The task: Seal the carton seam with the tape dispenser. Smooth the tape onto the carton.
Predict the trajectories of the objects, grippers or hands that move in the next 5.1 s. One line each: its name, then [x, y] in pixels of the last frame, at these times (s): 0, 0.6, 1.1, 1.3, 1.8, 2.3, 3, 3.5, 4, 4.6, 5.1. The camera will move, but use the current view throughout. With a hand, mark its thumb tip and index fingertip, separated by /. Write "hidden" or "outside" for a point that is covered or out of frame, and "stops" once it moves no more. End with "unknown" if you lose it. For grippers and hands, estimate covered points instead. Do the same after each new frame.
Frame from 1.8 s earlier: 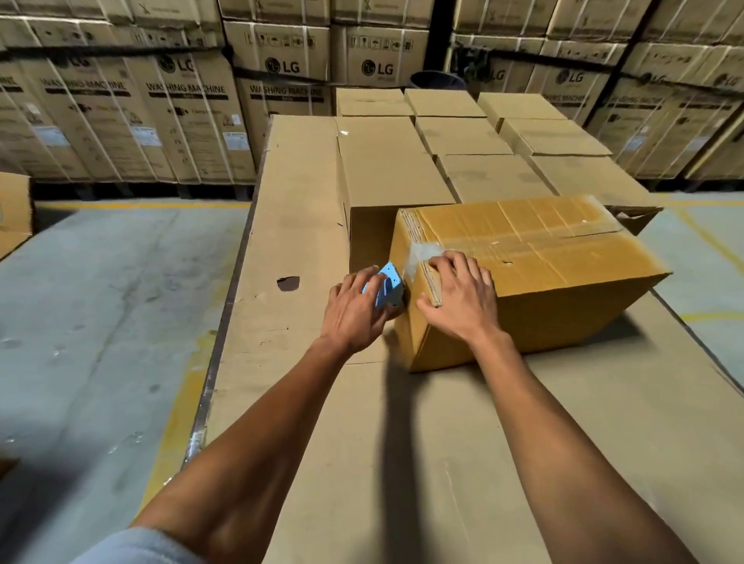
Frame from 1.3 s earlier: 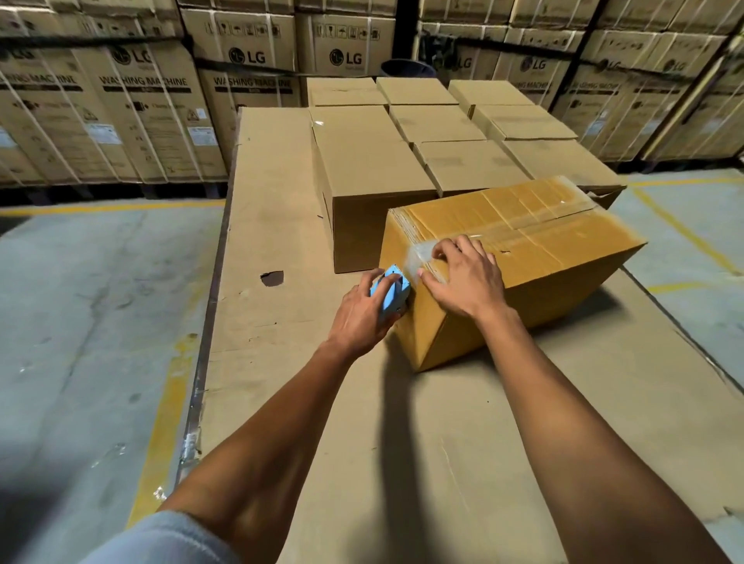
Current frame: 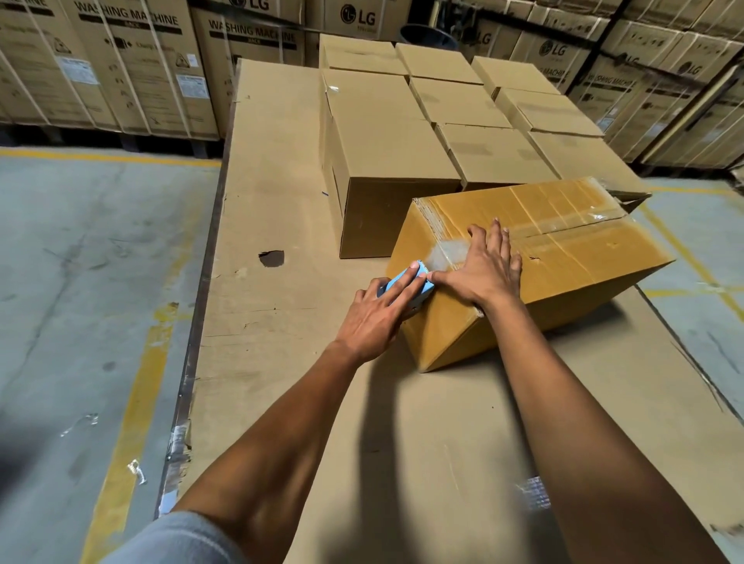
blue tape dispenser with tape roll: [410, 286] [407, 284] [412, 285] [413, 286] [413, 291] [398, 315] [397, 302] [390, 297] [371, 315] [338, 330] [337, 336]
left hand: [398, 317]/[419, 270] [410, 305]/[420, 269] [411, 307]/[423, 271] [412, 306]/[423, 270] [412, 305]/[422, 273] [393, 333]/[405, 300] [394, 324]/[400, 285] [385, 314]/[390, 276] [362, 296]/[364, 294] [312, 294]/[321, 310] [316, 307]/[323, 319]
right hand: [426, 272]/[476, 223] [426, 270]/[477, 224] [433, 255]/[477, 224] [427, 260]/[477, 223] [422, 266]/[475, 223] [421, 256]/[472, 225] [425, 270]/[471, 228] [425, 277]/[465, 226] [400, 305]/[382, 259] [357, 324]/[366, 307] [347, 335]/[360, 327]

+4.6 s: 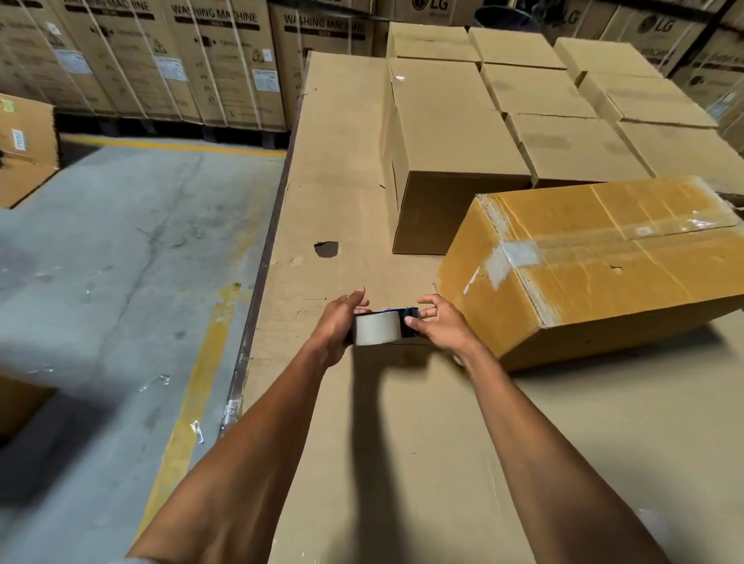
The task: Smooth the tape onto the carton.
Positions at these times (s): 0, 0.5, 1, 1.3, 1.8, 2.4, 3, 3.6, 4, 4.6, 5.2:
left hand: [362, 288]/[370, 305] [365, 301]/[371, 313] [404, 270]/[408, 266] [476, 262]/[465, 256] [517, 254]/[480, 261] [499, 262]/[484, 270] [498, 255]/[483, 271] [505, 244]/[489, 262] [492, 256]/[483, 260] [495, 255]/[487, 262] [492, 259]/[490, 256]
right hand: [404, 323]/[415, 305] [394, 333]/[407, 325] [434, 269]/[436, 251] [496, 245]/[514, 222] [524, 252]/[552, 230] [521, 249]/[560, 228] [527, 247]/[562, 227] [521, 240]/[560, 224] [515, 240]/[558, 225] [520, 241]/[555, 220] [530, 242]/[562, 218]

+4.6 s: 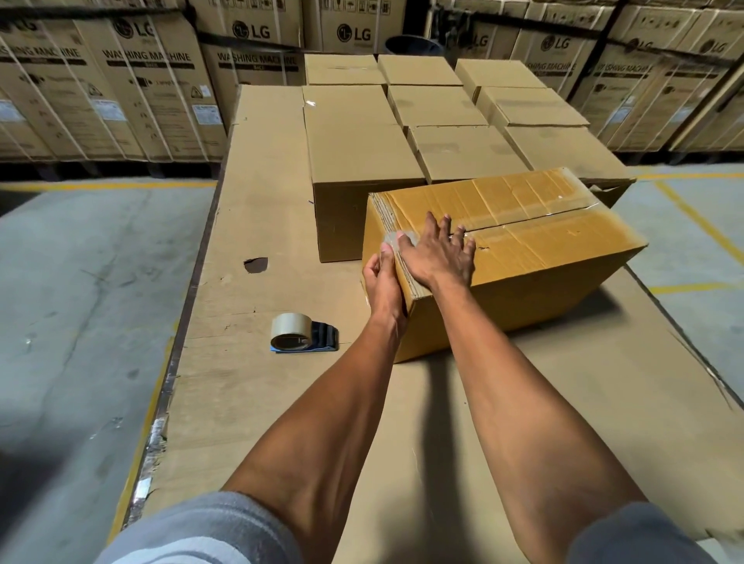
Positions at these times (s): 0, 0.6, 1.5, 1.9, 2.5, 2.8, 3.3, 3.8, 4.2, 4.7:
left hand: [388, 248]/[388, 256] [388, 252]/[388, 250] [385, 237]/[386, 245] [385, 262]/[380, 251] [381, 249]/[385, 251] [382, 265]/[379, 255] [382, 263]/[380, 256] [381, 264]/[382, 260] [346, 267]/[342, 256] [315, 321]/[303, 297]
right hand: [402, 233]/[435, 212] [412, 233]/[440, 210] [404, 225]/[436, 211] [414, 231]/[430, 208] [407, 223]/[430, 208] [421, 231]/[429, 211] [423, 234]/[433, 213] [427, 235]/[429, 208] [414, 234]/[405, 214] [352, 318]/[340, 301]

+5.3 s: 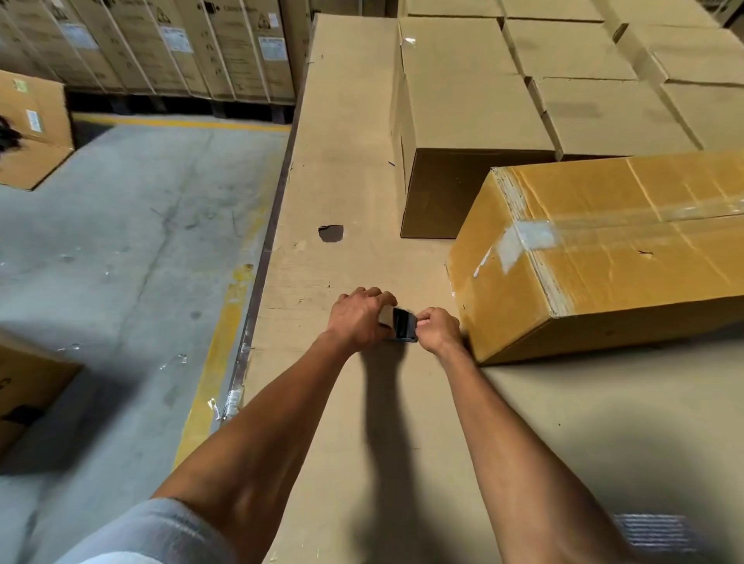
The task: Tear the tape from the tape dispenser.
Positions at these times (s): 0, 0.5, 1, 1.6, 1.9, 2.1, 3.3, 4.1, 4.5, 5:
blue tape dispenser with tape roll: [394, 323] [397, 306] [404, 313] [404, 318] [401, 317] [398, 317] [397, 312] [399, 306] [400, 307] [398, 315]
left hand: [393, 328]/[392, 298] [398, 315]/[389, 285] [409, 312]/[394, 276] [410, 316]/[394, 277] [407, 316]/[390, 278] [406, 317]/[390, 279] [408, 311]/[388, 275] [410, 303]/[388, 270] [408, 301]/[386, 271] [397, 308]/[383, 279]
right hand: [421, 332]/[413, 324] [434, 303]/[428, 302] [435, 284]/[437, 289] [428, 295]/[435, 301] [440, 292]/[436, 297] [425, 293]/[435, 293] [430, 290]/[432, 292] [430, 285]/[433, 288] [442, 285]/[438, 288] [446, 277]/[443, 280]

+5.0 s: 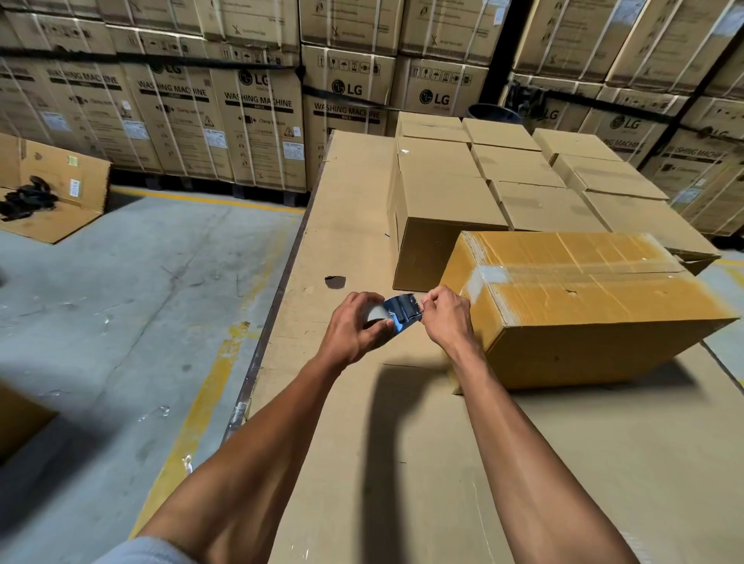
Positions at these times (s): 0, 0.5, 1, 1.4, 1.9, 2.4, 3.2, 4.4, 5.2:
blue tape dispenser with tape roll: [393, 313] [392, 311] [395, 313] [398, 305] [398, 308] [398, 305] [396, 308] [377, 322] [375, 337]
small piece of clear tape: hidden hidden hidden [427, 300] [426, 299] [427, 300] [426, 304] [396, 332] [409, 328]
left hand: [391, 321]/[381, 300] [394, 319]/[386, 302] [411, 327]/[393, 297] [406, 317]/[391, 290] [405, 316]/[388, 290] [407, 319]/[393, 288] [403, 321]/[394, 286] [378, 337]/[374, 317] [378, 329]/[376, 305]
right hand: [428, 299]/[426, 302] [416, 304]/[419, 308] [421, 303]/[424, 307] [432, 301]/[432, 303] [434, 296]/[433, 297] [440, 296]/[435, 299] [420, 284]/[422, 304] [399, 332]/[398, 335] [408, 328]/[404, 330]

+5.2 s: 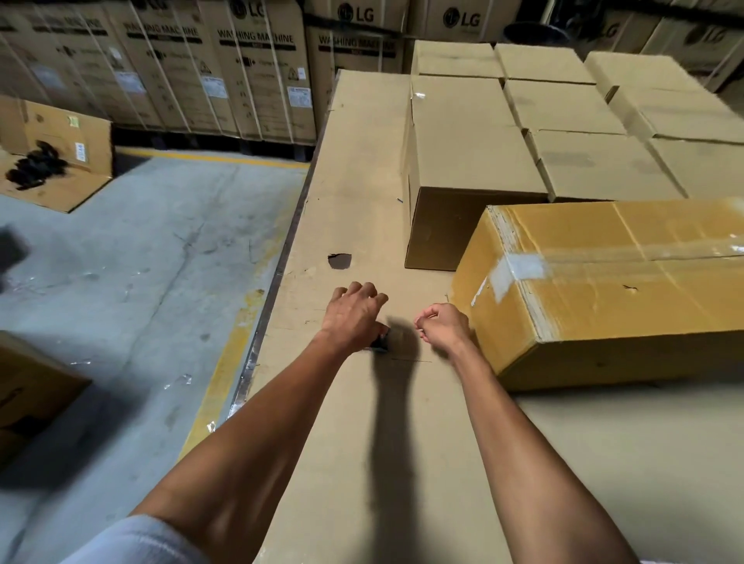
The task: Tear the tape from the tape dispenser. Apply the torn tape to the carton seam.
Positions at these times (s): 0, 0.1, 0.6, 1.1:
orange-brown taped carton: [604, 291] [604, 291] [634, 307] [620, 295]
small piece of clear tape: [421, 322] [423, 306] [542, 275] [533, 256]
left hand: [384, 325]/[382, 295] [396, 317]/[391, 288] [551, 316]/[526, 267] [542, 318]/[546, 279]
right hand: [419, 323]/[415, 326] [426, 307]/[419, 310] [564, 300]/[565, 258] [599, 326]/[605, 276]

